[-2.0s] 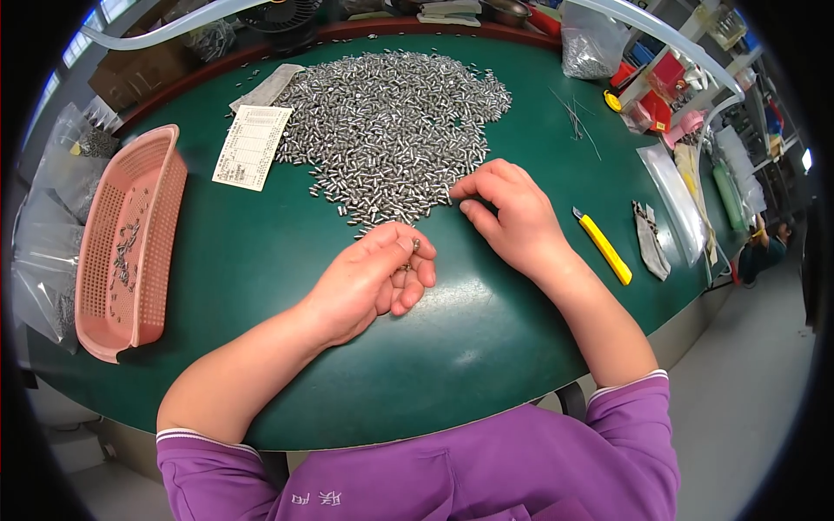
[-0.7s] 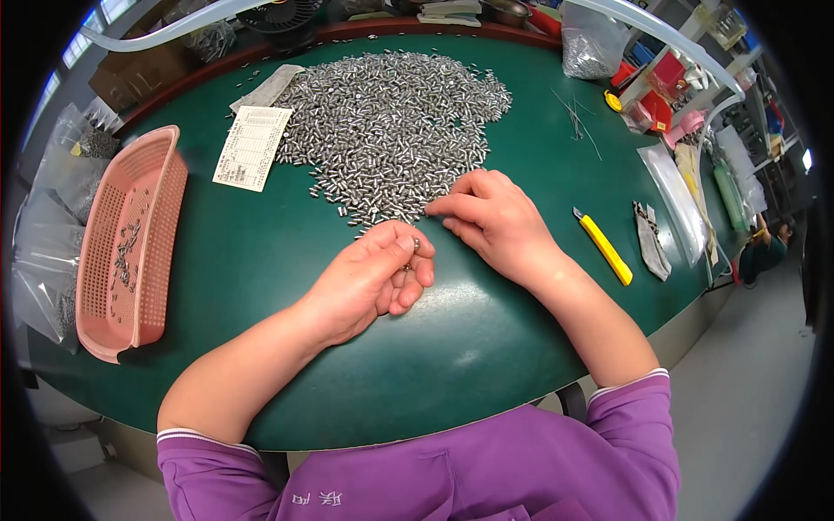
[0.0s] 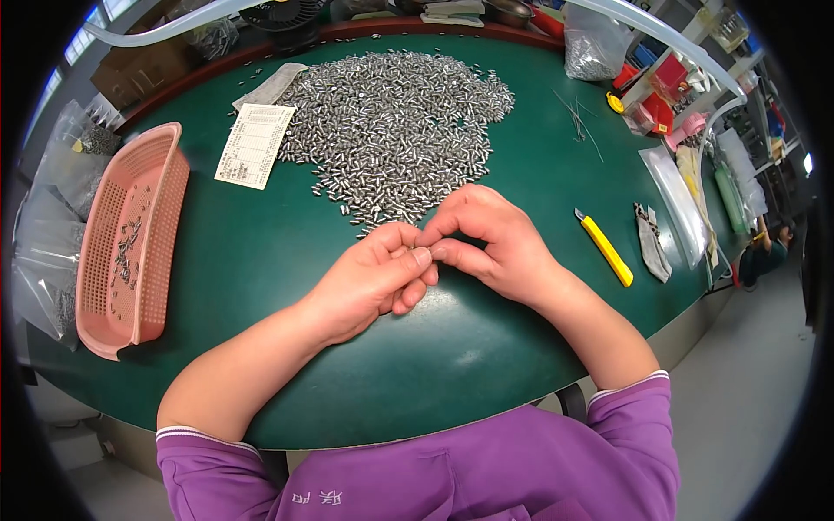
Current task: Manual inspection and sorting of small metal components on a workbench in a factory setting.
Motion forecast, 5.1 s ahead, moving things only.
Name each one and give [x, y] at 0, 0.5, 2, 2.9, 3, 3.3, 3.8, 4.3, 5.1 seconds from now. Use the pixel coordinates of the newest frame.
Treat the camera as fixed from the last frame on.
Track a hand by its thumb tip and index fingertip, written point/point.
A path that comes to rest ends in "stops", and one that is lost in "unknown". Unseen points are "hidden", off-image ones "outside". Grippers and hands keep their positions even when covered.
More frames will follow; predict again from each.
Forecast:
small silver metal pin: hidden hidden hidden hidden hidden [434, 216] [426, 238] [430, 239] [414, 241]
left hand: [423, 244]/[432, 249] [414, 236]/[430, 251] [410, 234]/[422, 251] [411, 232]/[426, 246] [407, 229]/[426, 247] [402, 226]/[425, 242] [402, 229]/[418, 240] [416, 238]/[427, 242] [408, 231]/[426, 244]
right hand: [437, 248]/[435, 238] [467, 203]/[460, 194] [455, 215]/[448, 204] [454, 217]/[442, 204] [454, 217]/[440, 202] [455, 219]/[443, 207] [443, 243]/[435, 230] [440, 237]/[441, 226] [451, 223]/[448, 214]

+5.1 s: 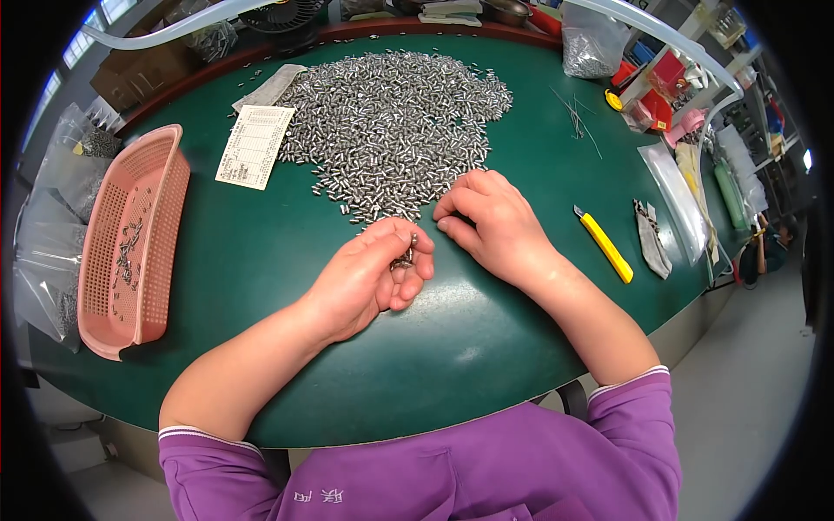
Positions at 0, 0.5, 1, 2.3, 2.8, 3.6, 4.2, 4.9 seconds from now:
handful of small metal pins: [403, 259] [397, 247] [403, 257] [404, 260] [404, 259] [402, 260] [413, 260] [421, 258]
small silver metal pin: [438, 223] [426, 241] hidden hidden hidden hidden hidden hidden
left hand: [407, 230]/[425, 243] [418, 238]/[426, 247] [401, 226]/[427, 241] [407, 229]/[431, 243] [407, 230]/[429, 243] [406, 231]/[427, 244] [416, 232]/[435, 246] [425, 230]/[445, 247]
right hand: [450, 222]/[447, 213] [438, 236]/[429, 225] [465, 203]/[456, 194] [457, 211]/[455, 198] [456, 204]/[459, 199] [550, 137]/[549, 124] [510, 109]/[503, 101] [570, 100]/[567, 88]

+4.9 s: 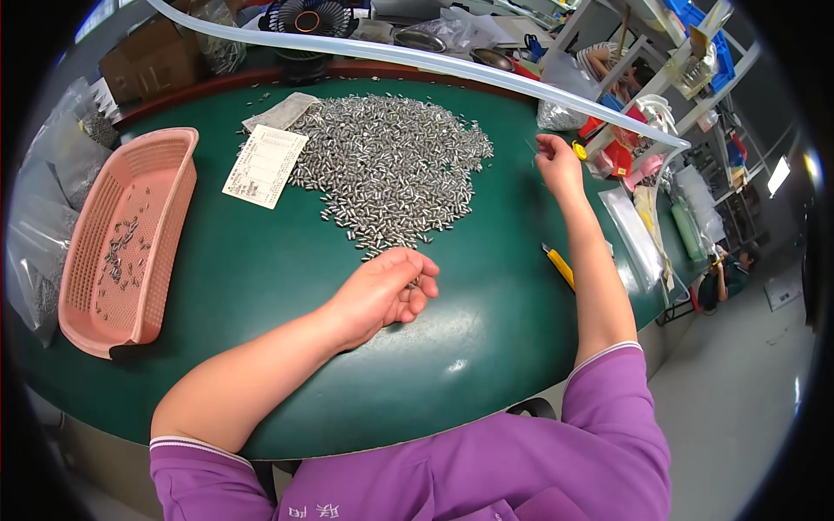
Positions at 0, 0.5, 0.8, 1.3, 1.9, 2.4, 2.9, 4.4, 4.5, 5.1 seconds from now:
handful of small metal pins: [413, 281] [405, 282] [403, 284] hidden hidden [401, 282] hidden [414, 306] stops
small silver metal pin: hidden hidden [443, 233] [435, 240] [421, 253] [409, 264] hidden hidden hidden hidden
right hand: [537, 150]/[535, 139] [455, 229]/[452, 218] [454, 236]/[455, 229] [441, 238]/[438, 239] [442, 239]/[438, 232] [458, 229]/[455, 223] [455, 230]/[449, 221] [479, 217]/[474, 192] [475, 220]/[470, 195] [453, 223]/[445, 207]

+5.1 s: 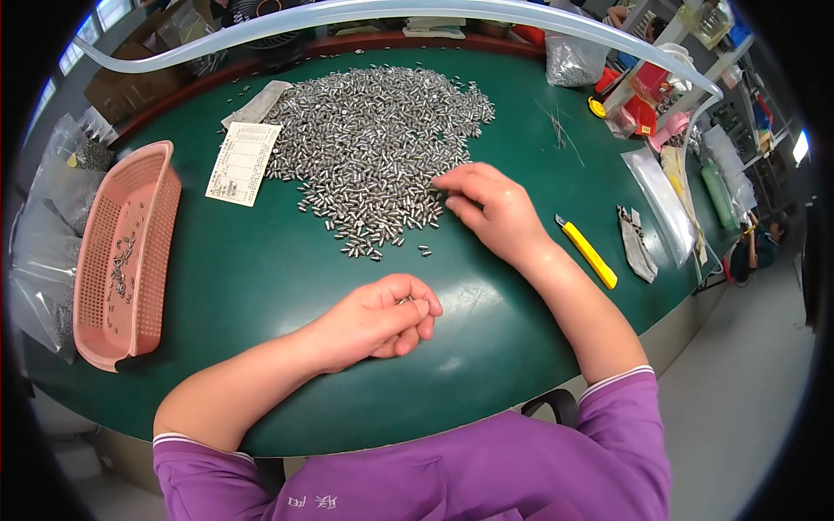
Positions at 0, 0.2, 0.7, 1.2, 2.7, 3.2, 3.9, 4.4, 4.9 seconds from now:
handful of small metal pins: [404, 301] hidden hidden hidden hidden hidden hidden [383, 274] [387, 296]
small silver metal pin: hidden hidden hidden hidden hidden hidden [437, 227] [415, 272] [404, 268]
left hand: [428, 306]/[437, 311] [429, 302]/[436, 311] [400, 269]/[410, 275] [375, 247]/[389, 248] [382, 262]/[393, 262] [397, 271]/[412, 277] [393, 263]/[410, 261] [406, 270]/[417, 264] [398, 262]/[410, 273]
right hand: [455, 200]/[445, 182] [471, 186]/[467, 176] [417, 241]/[414, 229] [471, 184]/[470, 175] [467, 213]/[459, 201] [454, 238]/[447, 226] [451, 229]/[453, 220] [427, 272]/[428, 264] [443, 247]/[431, 233]

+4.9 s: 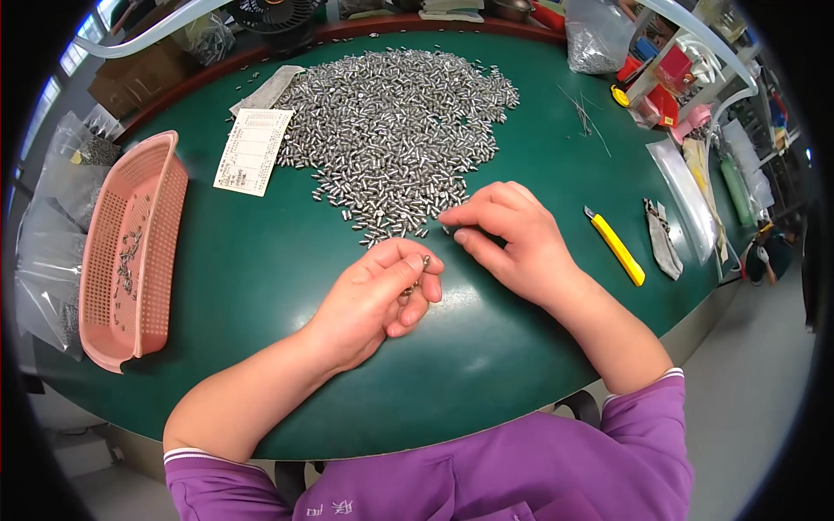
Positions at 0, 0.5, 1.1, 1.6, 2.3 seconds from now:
handful of small metal pins: [407, 292] [407, 288] [404, 270] [409, 285] [396, 270]
small silver metal pin: [446, 231] [451, 234] [434, 266] [417, 263] hidden
small silver metal pin: hidden hidden hidden [444, 220] [430, 262]
right hand: [466, 238]/[453, 223] [465, 242]/[464, 230] [447, 257]/[439, 246] [466, 228]/[459, 215] [452, 257]/[442, 243]

